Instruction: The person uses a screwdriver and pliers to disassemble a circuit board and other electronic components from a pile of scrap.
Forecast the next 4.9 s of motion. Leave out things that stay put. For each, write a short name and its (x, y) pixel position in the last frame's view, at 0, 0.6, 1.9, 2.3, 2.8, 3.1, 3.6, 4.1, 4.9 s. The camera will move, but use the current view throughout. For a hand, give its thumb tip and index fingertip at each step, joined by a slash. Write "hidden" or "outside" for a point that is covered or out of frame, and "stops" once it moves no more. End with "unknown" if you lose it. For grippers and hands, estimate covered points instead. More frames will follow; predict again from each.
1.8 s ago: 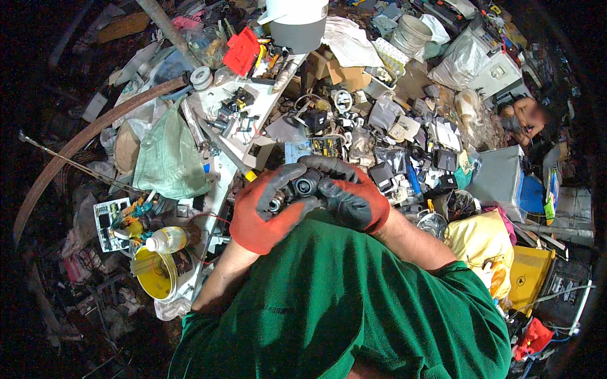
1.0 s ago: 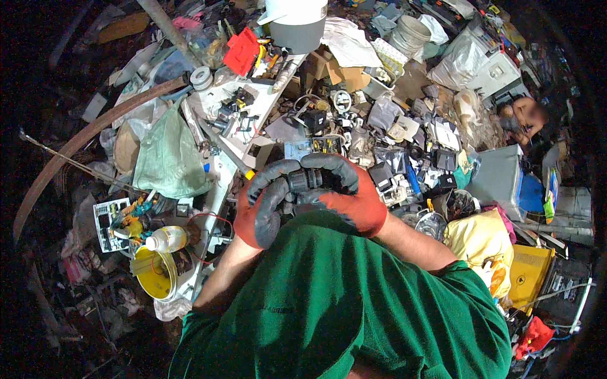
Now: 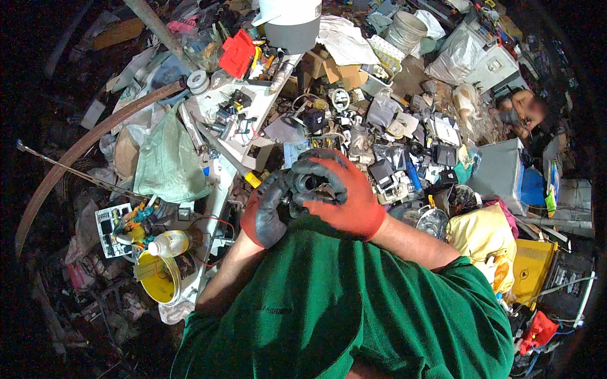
black plastic pipe fitting: (309, 183) (326, 172) (319, 178) (317, 184) (315, 186) (313, 189) (320, 175) (314, 187) (313, 182)
metal valve with yellow handle: (287, 196) (275, 183) (287, 183) (285, 187) (283, 192) (292, 190) (289, 183) (290, 197) (282, 190)
left hand: (294, 193)/(303, 179) (283, 194)/(285, 165) (280, 193)/(280, 168) (279, 202)/(280, 173) (282, 206)/(279, 177) (272, 196)/(274, 180) (285, 203)/(282, 174) (291, 213)/(280, 181) (281, 206)/(282, 175)
right hand: (309, 205)/(311, 160) (326, 186)/(320, 161) (310, 199)/(307, 164) (309, 204)/(306, 170) (308, 204)/(302, 179) (306, 210)/(302, 172) (316, 191)/(304, 170) (313, 194)/(293, 181) (307, 192)/(302, 183)

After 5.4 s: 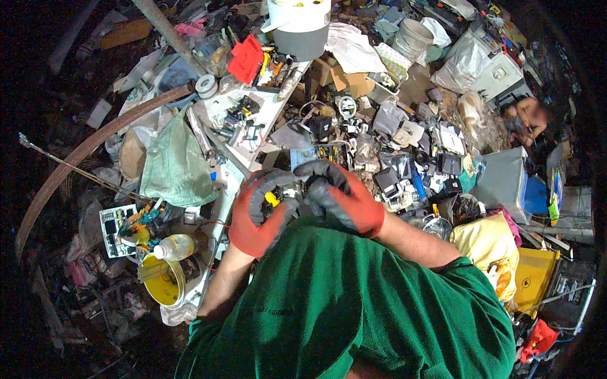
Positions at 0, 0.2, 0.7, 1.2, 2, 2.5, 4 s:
black plastic pipe fitting: (314, 182) (316, 177) (307, 181) (306, 190) (301, 189) (301, 193) (302, 186)
metal valve with yellow handle: (287, 193) (279, 185) (275, 179) (284, 197) (282, 192) hidden (284, 191)
left hand: (287, 205)/(284, 177) (278, 193)/(275, 170) (267, 192)/(269, 167) (288, 197)/(298, 183) (286, 205)/(286, 180) (281, 200)/(297, 185) (278, 205)/(273, 178)
right hand: (315, 190)/(303, 178) (317, 201)/(303, 165) (313, 204)/(304, 174) (312, 208)/(314, 171) (313, 206)/(309, 177) (310, 215)/(313, 173) (315, 204)/(310, 176)

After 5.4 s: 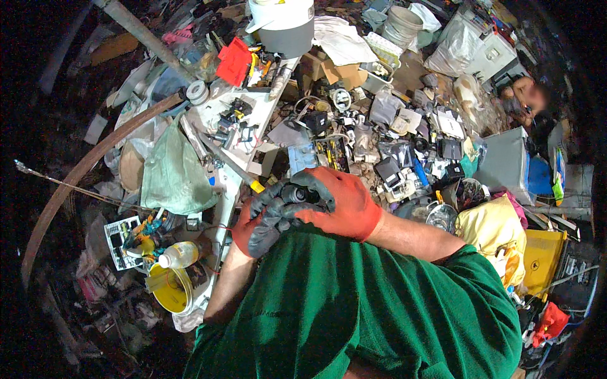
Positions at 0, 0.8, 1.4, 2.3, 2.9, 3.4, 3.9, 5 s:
black plastic pipe fitting: (296, 194) (307, 162) (301, 182) (320, 202) (356, 206) (413, 179) (444, 192) hidden
metal valve with yellow handle: hidden (270, 187) (279, 190) (299, 207) (339, 192) (365, 169) (404, 180) hidden
left hand: (275, 202)/(288, 187) (252, 190)/(270, 158) (278, 201)/(271, 174) (285, 224)/(285, 198) (334, 204)/(335, 177) (357, 158)/(370, 155) (403, 192)/(406, 175) (421, 210)/(428, 199)
right hand: (299, 216)/(301, 171) (317, 171)/(306, 155) (312, 181)/(296, 173) (317, 214)/(311, 199) (362, 200)/(338, 198) (427, 177)/(409, 168) (441, 209)/(435, 197) (485, 255)/(485, 254)

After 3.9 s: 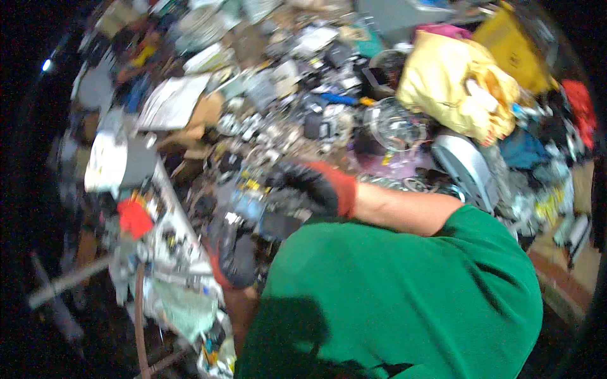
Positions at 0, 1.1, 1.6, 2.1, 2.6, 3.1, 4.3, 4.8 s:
long silver metal bar: (175, 279) (175, 279) (175, 279) (175, 279) (175, 279) (175, 279) (168, 242) (193, 220)
left hand: (239, 232)/(232, 210) (302, 192)/(301, 172) (280, 201)/(275, 188) (247, 258)/(240, 253) (201, 291)/(188, 287) (198, 303)/(193, 298) (180, 240)/(185, 235) (205, 223)/(203, 217)
right hand: (286, 200)/(275, 191) (455, 110)/(454, 110) (436, 126)/(433, 124) (393, 179)/(393, 181) (356, 170)/(357, 170) (382, 209)/(382, 210) (303, 221)/(301, 209) (222, 218)/(216, 209)

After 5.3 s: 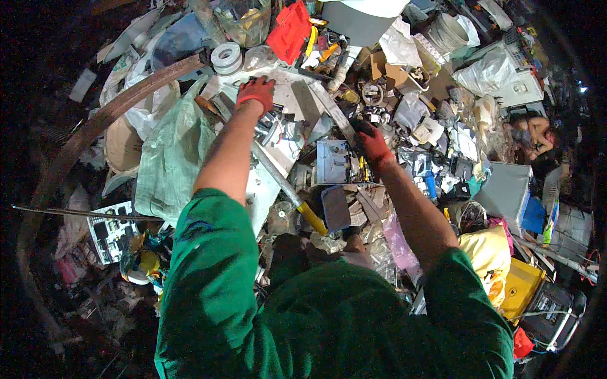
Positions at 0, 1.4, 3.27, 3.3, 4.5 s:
long silver metal bar: (334, 113) (298, 87) stops
small black component with red wires: hidden (309, 143) (470, 232) (466, 235) (424, 257)
left hand: (269, 97)/(271, 81) (303, 144)/(289, 151) (418, 250)/(424, 236) (418, 251)/(424, 237) (420, 260)/(424, 242)
right hand: (355, 133)/(351, 122) (325, 146)/(331, 131) (485, 247)/(491, 234) (483, 246)/(489, 234) (428, 276)/(440, 254)

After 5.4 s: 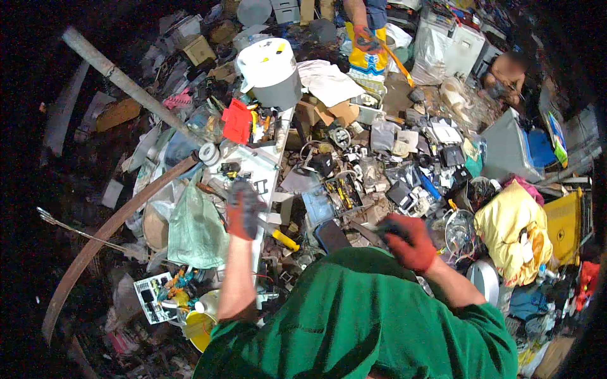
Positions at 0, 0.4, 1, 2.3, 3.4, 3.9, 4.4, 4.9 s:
screwdriver with yellow and black handle: hidden hidden hidden hidden (215, 193) (355, 225) (354, 204) hidden
left hand: (248, 195)/(252, 185) (261, 176)/(255, 173) (340, 77)/(340, 78) (284, 145)/(273, 136) (209, 180)/(210, 181) (355, 233)/(348, 228) (352, 211)/(348, 202) (348, 219)/(344, 207)
right hand: (386, 238)/(382, 230) (408, 216)/(405, 215) (426, 321)/(428, 322) (427, 295)/(431, 290) (417, 278)/(417, 275) (368, 220)/(364, 220) (353, 195)/(359, 198) (352, 195)/(359, 197)

